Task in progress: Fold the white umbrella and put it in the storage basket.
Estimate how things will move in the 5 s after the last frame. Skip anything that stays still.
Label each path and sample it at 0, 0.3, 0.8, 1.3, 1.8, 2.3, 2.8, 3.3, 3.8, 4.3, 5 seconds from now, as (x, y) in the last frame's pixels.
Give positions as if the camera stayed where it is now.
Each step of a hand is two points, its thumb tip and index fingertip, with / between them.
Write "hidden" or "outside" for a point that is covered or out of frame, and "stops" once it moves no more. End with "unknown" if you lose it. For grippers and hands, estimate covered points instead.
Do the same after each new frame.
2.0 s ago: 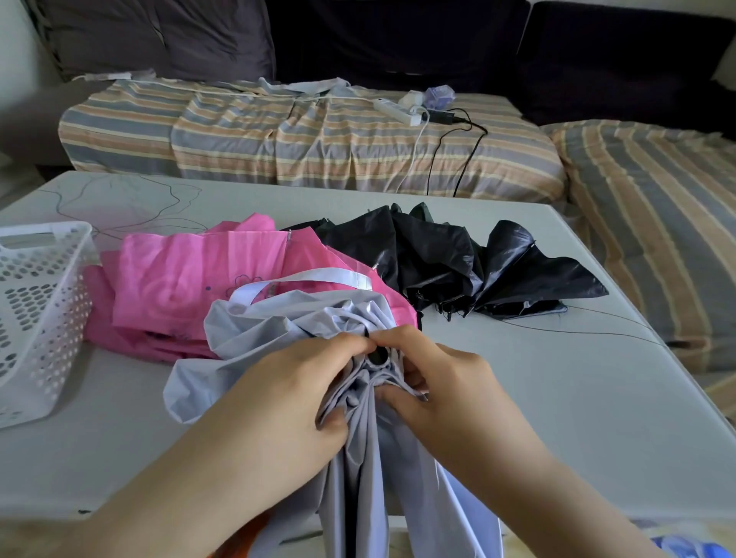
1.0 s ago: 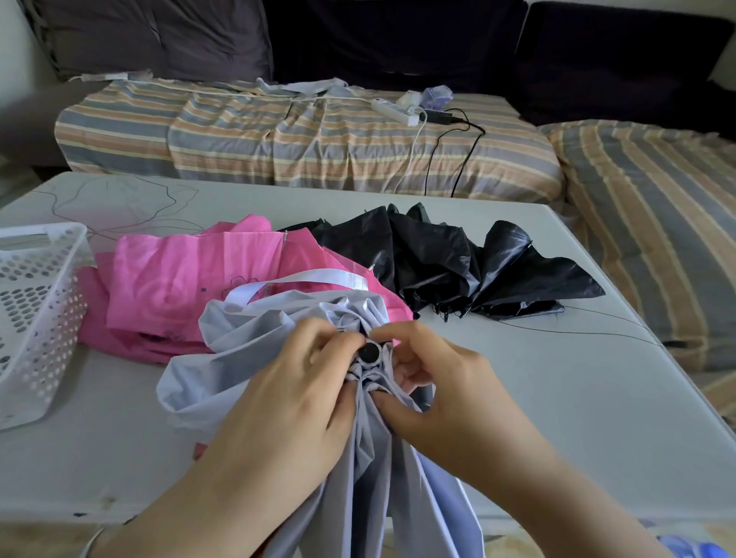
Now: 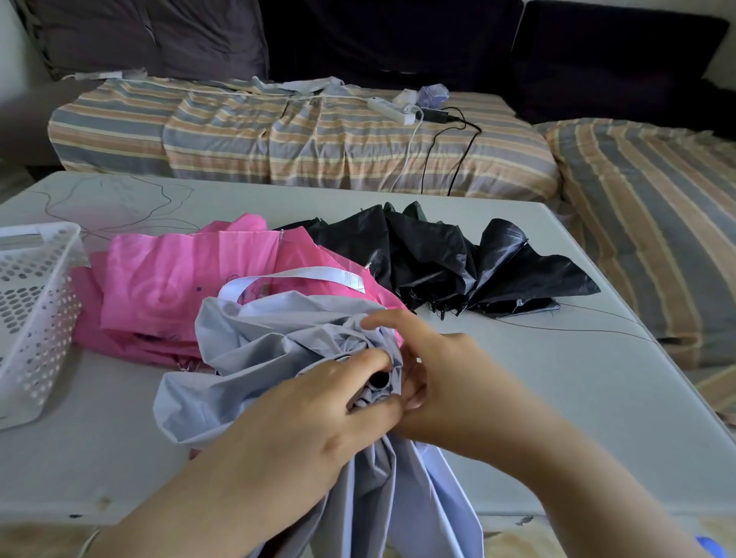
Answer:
white folding umbrella: (357, 389) (357, 391) (350, 372) (346, 371) (342, 374) (349, 374) (348, 372) (342, 377) (340, 379) (352, 378) (327, 383)
left hand: (351, 421)/(393, 411) (337, 419)/(390, 411) (344, 364)/(325, 360) (323, 375)/(322, 367) (330, 378)/(338, 355) (357, 414)/(381, 337) (358, 383)/(392, 339) (364, 399)/(378, 362) (354, 387)/(371, 360) (358, 389)/(383, 359) (309, 395)/(342, 382)
right hand: (386, 404)/(350, 324) (382, 404)/(359, 341) (349, 388)/(379, 369) (340, 382)/(378, 368) (338, 385)/(377, 368) (354, 385)/(385, 362) (388, 395)/(378, 361) (399, 355)/(381, 337) (407, 389)/(392, 355) (444, 368)/(415, 371) (386, 421)/(372, 406)

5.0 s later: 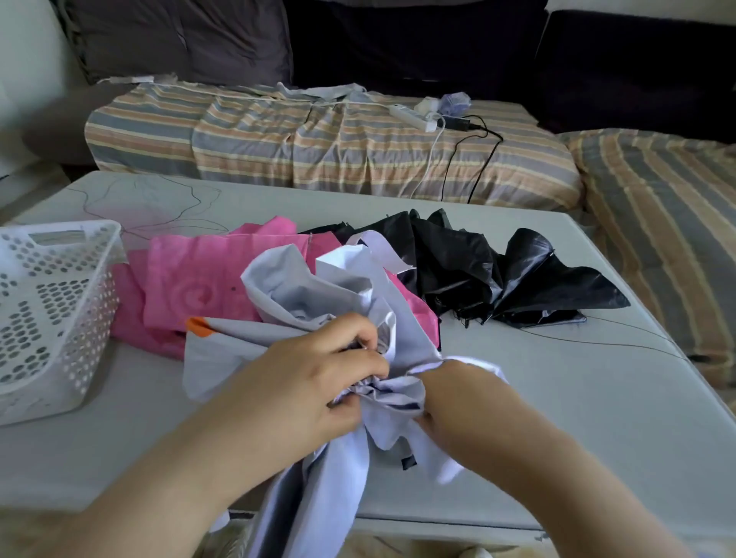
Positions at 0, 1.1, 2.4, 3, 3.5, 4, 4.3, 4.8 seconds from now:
white folding umbrella: (362, 385) (388, 384) (375, 395) (387, 392) (366, 386) (371, 388) (367, 388) (352, 382)
left hand: (349, 396)/(381, 385) (401, 388)/(416, 365) (392, 390)/(404, 390) (387, 387)/(392, 397) (351, 383)/(355, 391) (365, 391)/(363, 405) (353, 378)/(354, 391) (348, 364)/(354, 363)
right hand: (416, 427)/(403, 410) (411, 369)/(432, 365) (419, 446)/(426, 439) (429, 443)/(434, 426) (418, 444)/(388, 383) (417, 502)/(418, 406) (444, 503)/(431, 451) (493, 403)/(488, 392)

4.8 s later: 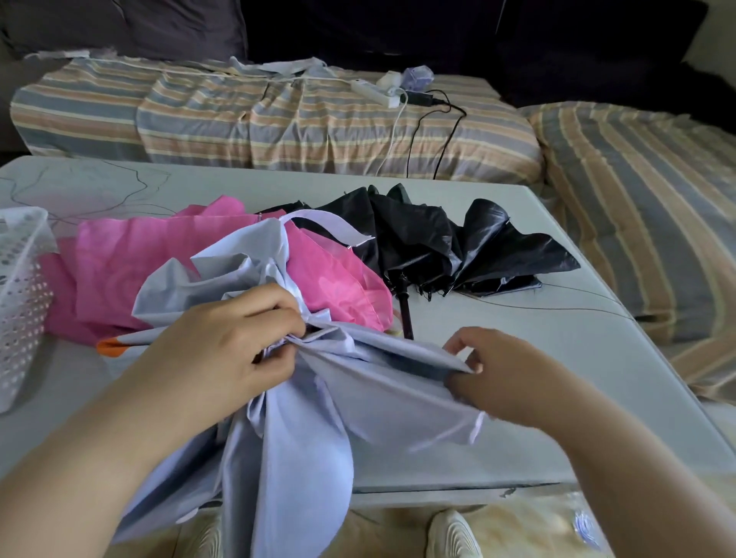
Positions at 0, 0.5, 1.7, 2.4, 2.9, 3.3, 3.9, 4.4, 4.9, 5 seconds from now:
white folding umbrella: (299, 359) (297, 356) (308, 357) (319, 358) (312, 357) (308, 356) (320, 364) (323, 360) (296, 348) (289, 347)
left hand: (288, 340)/(298, 340) (281, 331)/(284, 335) (300, 336)/(302, 336) (319, 362)/(338, 322) (320, 354)/(345, 324) (310, 346)/(327, 337) (314, 352)/(331, 354) (313, 350)/(330, 353) (289, 331)/(312, 323) (282, 330)/(304, 317)
right hand: (444, 370)/(440, 360) (459, 331)/(470, 316) (367, 372)/(359, 343) (394, 392)/(396, 402) (355, 376)/(348, 341) (375, 342)/(393, 357) (403, 380)/(400, 380) (397, 387)/(397, 370) (434, 344)/(427, 360) (430, 353)/(436, 361)

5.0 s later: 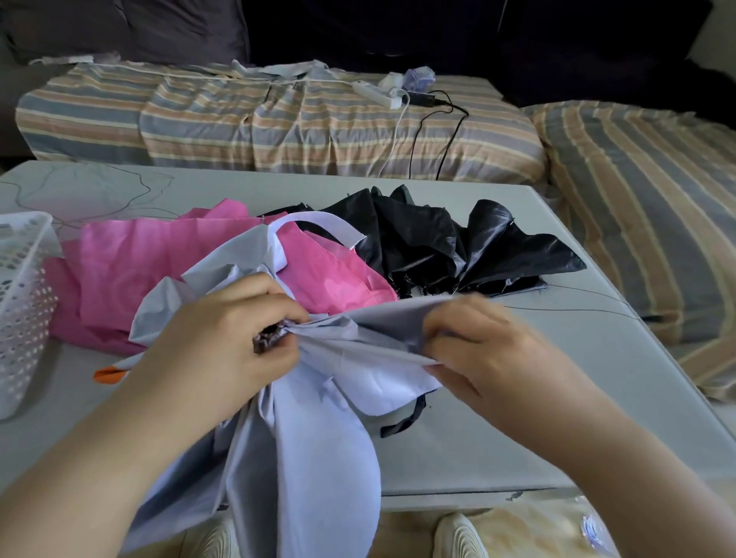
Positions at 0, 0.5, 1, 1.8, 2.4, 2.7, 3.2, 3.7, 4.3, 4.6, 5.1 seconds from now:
white folding umbrella: (293, 351) (284, 356) (284, 356) (277, 366) (258, 376) (256, 380) (270, 365) (257, 363) (276, 372) (280, 359) (299, 363)
left hand: (287, 334)/(309, 321) (276, 338)/(294, 332) (280, 337)/(296, 330) (283, 351)/(303, 340) (293, 370)/(308, 346) (256, 380)/(295, 372) (230, 391)/(291, 338) (227, 373)/(273, 331) (257, 374)/(268, 329) (247, 328)/(252, 326) (279, 396)/(316, 325)
right hand: (436, 356)/(442, 364) (471, 341)/(461, 297) (458, 364)/(449, 300) (487, 453)/(456, 435) (315, 428)/(272, 392) (330, 386)/(311, 376) (302, 376)/(308, 357) (308, 351)/(272, 294) (300, 371)/(303, 341) (300, 354)/(304, 330) (314, 331)/(314, 321)

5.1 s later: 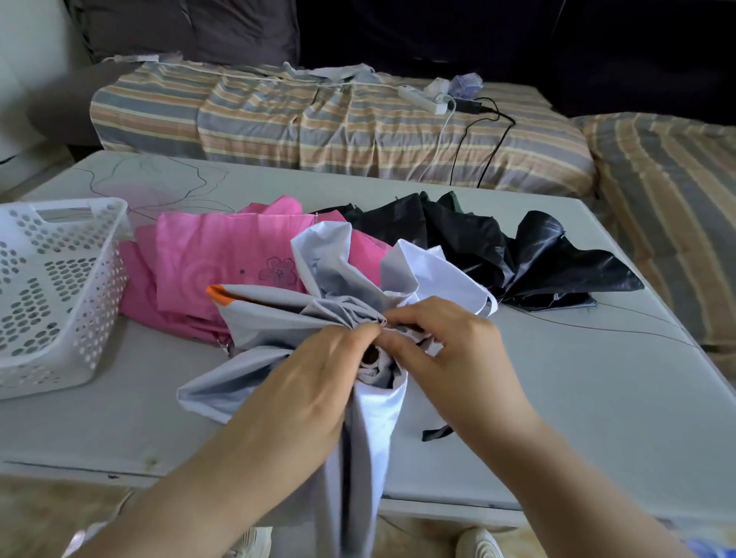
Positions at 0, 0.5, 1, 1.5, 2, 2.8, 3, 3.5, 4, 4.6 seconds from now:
white folding umbrella: (359, 359) (364, 351) (363, 352) (366, 351) (370, 354) (383, 345) (379, 343) (384, 348) (389, 353) (377, 354)
left hand: (334, 390)/(378, 325) (353, 359)/(369, 312) (364, 356)/(371, 318) (380, 383)/(393, 324) (397, 371)/(395, 312) (384, 350)/(413, 322) (382, 351)/(403, 329) (383, 358)/(407, 331) (395, 357)/(427, 323) (390, 355)/(414, 330)
right hand: (378, 329)/(375, 320) (382, 379)/(380, 309) (380, 385)/(395, 321) (373, 375)/(421, 333) (397, 386)/(403, 339) (439, 359)/(444, 372) (442, 365)/(455, 376) (440, 332)/(441, 358) (447, 356)/(428, 370) (432, 363)/(424, 360)

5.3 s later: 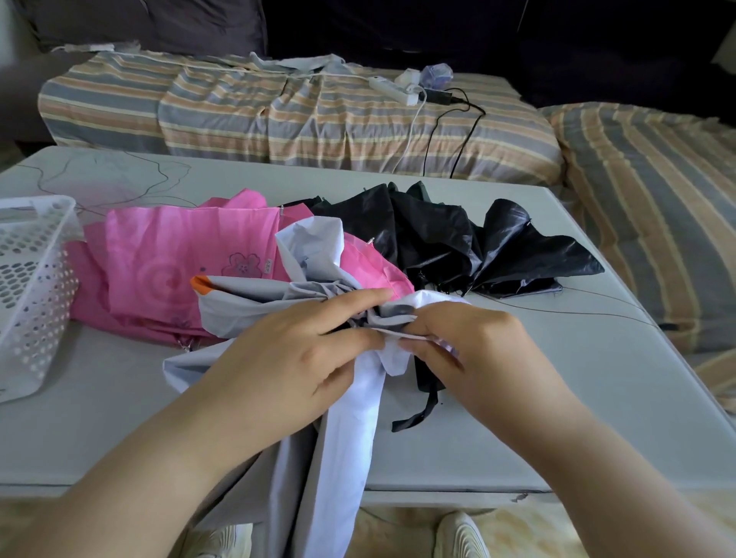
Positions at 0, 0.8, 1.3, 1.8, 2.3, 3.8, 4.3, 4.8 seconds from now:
white folding umbrella: (343, 347) (334, 343) (309, 340) (252, 345) (263, 357) (262, 347) (266, 350) (244, 341)
left hand: (349, 348)/(381, 346) (350, 324)/(361, 321) (310, 312)/(324, 307) (266, 326)/(284, 320) (282, 351)/(288, 353) (273, 340)/(283, 338) (277, 343)/(289, 341) (251, 327)/(266, 327)
right hand: (415, 335)/(417, 350) (412, 337)/(419, 327) (371, 355)/(357, 346) (353, 347)/(345, 358) (379, 392)/(378, 361) (337, 378)/(352, 385) (333, 361)/(343, 384) (435, 336)/(444, 344)

